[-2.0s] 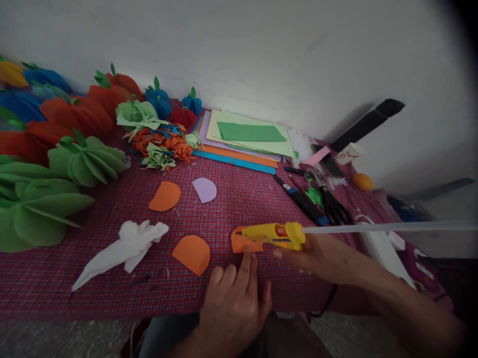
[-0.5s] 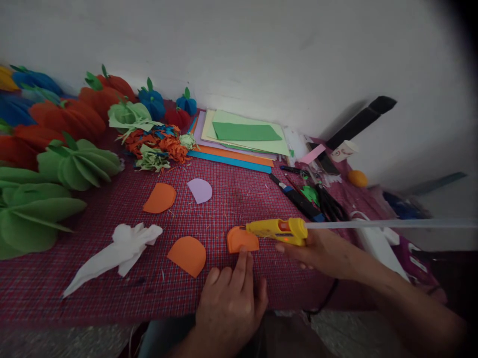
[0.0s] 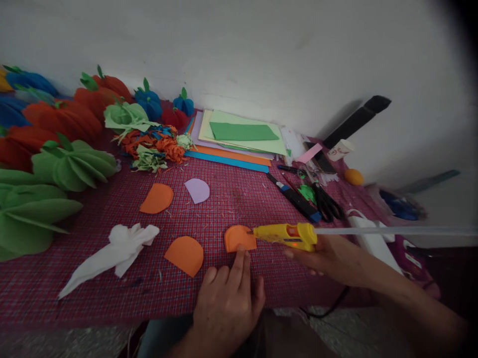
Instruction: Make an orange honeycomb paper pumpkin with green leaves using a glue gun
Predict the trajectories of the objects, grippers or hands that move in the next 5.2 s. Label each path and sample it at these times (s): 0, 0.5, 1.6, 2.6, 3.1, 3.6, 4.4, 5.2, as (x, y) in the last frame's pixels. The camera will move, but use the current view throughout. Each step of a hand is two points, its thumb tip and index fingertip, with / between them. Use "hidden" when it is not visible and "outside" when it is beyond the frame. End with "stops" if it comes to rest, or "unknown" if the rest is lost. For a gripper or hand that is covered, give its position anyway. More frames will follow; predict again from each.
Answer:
yellow glue gun: (290, 236) (300, 246) (294, 240) (321, 252) (336, 215) (306, 202) (310, 208) (310, 208)
single orange paper cutout: (185, 255) (185, 255) (185, 255) (185, 255) (185, 255) (185, 255) (185, 255) (185, 266)
left hand: (257, 276)/(250, 255) (256, 277)/(251, 255) (256, 277)/(250, 255) (255, 277)/(249, 254) (252, 288)/(252, 265) (229, 290)/(231, 266) (148, 292)/(158, 270) (168, 294)/(157, 257)
right hand: (287, 250)/(292, 259) (297, 262)/(303, 270) (291, 255)/(290, 257) (314, 274)/(309, 267) (339, 233)/(327, 211) (313, 218)/(311, 196) (195, 260)/(184, 241) (189, 271)/(193, 260)

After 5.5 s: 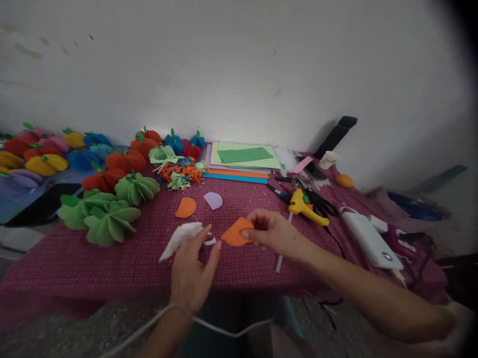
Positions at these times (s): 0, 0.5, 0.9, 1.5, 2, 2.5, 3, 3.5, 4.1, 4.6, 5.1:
single orange paper cutout: (238, 233) (271, 200) (255, 224) (254, 226) (253, 227) (252, 228) (251, 229) (250, 229) (253, 259) (257, 230) (253, 230)
crumpled white tissue: (181, 238) (164, 217) stops
left hand: (216, 244)/(211, 227) (189, 228)/(181, 210) (226, 217)/(236, 226) (250, 225)/(249, 230) (228, 231)/(242, 224) (228, 238)/(246, 234) (231, 238)/(244, 231) (230, 242)/(244, 222) (234, 236)/(246, 241) (220, 233)/(239, 230) (224, 239)/(244, 237)
right hand: (240, 234)/(246, 229) (277, 201)/(275, 203) (273, 218)/(264, 218) (260, 221)/(259, 224) (259, 223)/(259, 225) (256, 225)/(257, 226) (256, 226)/(256, 227) (260, 233)/(257, 234) (274, 264)/(264, 268) (263, 229)/(264, 230) (259, 228)/(259, 230)

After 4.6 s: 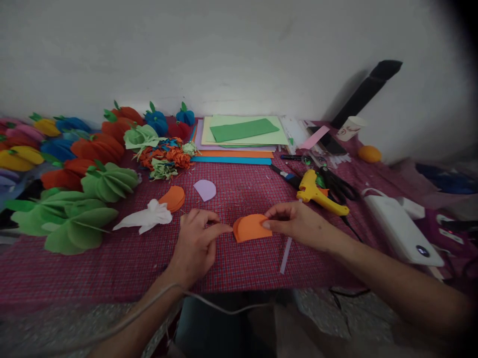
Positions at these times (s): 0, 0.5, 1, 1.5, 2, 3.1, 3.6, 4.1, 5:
left hand: (209, 234)/(232, 229) (215, 240)/(240, 236) (217, 242)/(242, 236) (218, 243)/(244, 237) (219, 242)/(242, 240) (221, 243)/(243, 239) (240, 253)/(250, 239) (250, 269)/(250, 241) (243, 251)/(245, 232)
right hand: (263, 227)/(264, 228) (257, 226)/(258, 226) (257, 225)/(257, 226) (255, 225)/(256, 226) (258, 224)/(258, 225) (268, 246)/(249, 239) (267, 248)/(249, 240) (262, 253)/(246, 240) (271, 219)/(258, 206)

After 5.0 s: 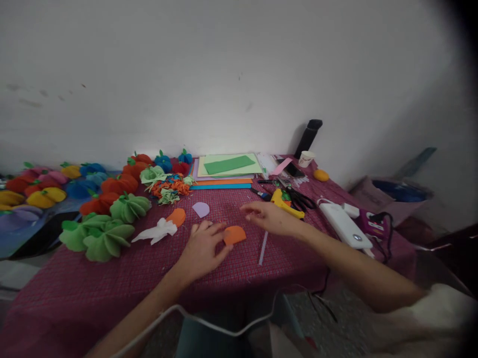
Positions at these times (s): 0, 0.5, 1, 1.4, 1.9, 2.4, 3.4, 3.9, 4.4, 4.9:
stack of orange paper cutouts: (235, 235) (235, 235) (235, 235) (235, 235) (235, 237) (234, 239) (236, 225) (230, 212) (231, 212) (226, 205)
left hand: (229, 244)/(231, 233) (225, 236)/(217, 218) (229, 240)/(219, 222) (230, 241)/(222, 226) (232, 241)/(225, 235) (231, 243)/(227, 230) (234, 234)/(235, 230) (228, 216)/(228, 221) (222, 212)/(230, 222) (222, 206)/(226, 203)
right hand: (247, 221)/(238, 214) (234, 226)/(225, 220) (233, 230)/(223, 226) (232, 227)/(222, 225) (239, 229)/(224, 227) (247, 241)/(230, 226) (239, 228)/(241, 224) (237, 212)/(237, 225) (235, 218)/(237, 226) (234, 209)/(233, 213)

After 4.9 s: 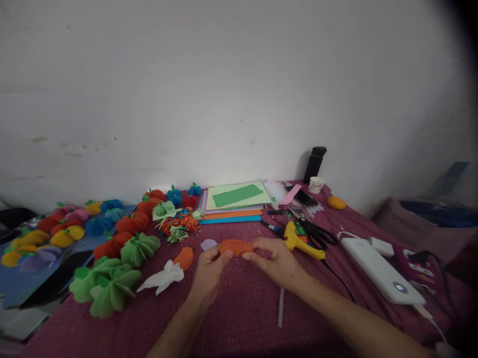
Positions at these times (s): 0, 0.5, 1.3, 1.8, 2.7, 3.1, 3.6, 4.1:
stack of orange paper cutouts: (236, 248) (227, 235) (236, 239) (242, 245) (272, 217) (239, 265) (239, 268) (228, 241)
left hand: (232, 250)/(236, 245) (228, 239)/(230, 235) (236, 240)/(238, 238) (241, 248)/(242, 249) (232, 238)/(241, 239) (238, 247)/(245, 255) (241, 257)/(241, 255) (228, 239)/(227, 238)
right hand: (245, 254)/(244, 258) (271, 235)/(247, 223) (250, 238)/(245, 237) (247, 246)/(245, 245) (275, 220)/(275, 212) (251, 256)/(244, 256) (251, 262)/(238, 256) (251, 273)/(236, 267)

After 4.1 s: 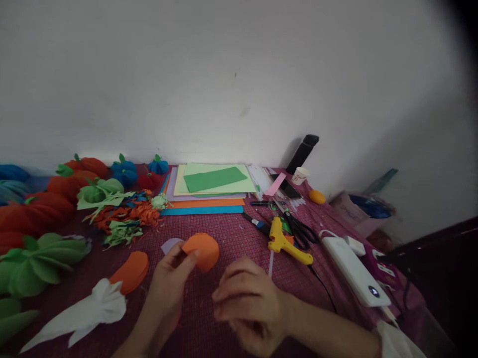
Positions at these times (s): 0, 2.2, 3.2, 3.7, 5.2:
stack of orange paper cutouts: (202, 252) (217, 269) (220, 265) stops
right hand: (238, 318)/(218, 319) (223, 275)/(223, 265) (224, 268)/(230, 270) (225, 269)/(230, 269) (223, 276)/(230, 272)

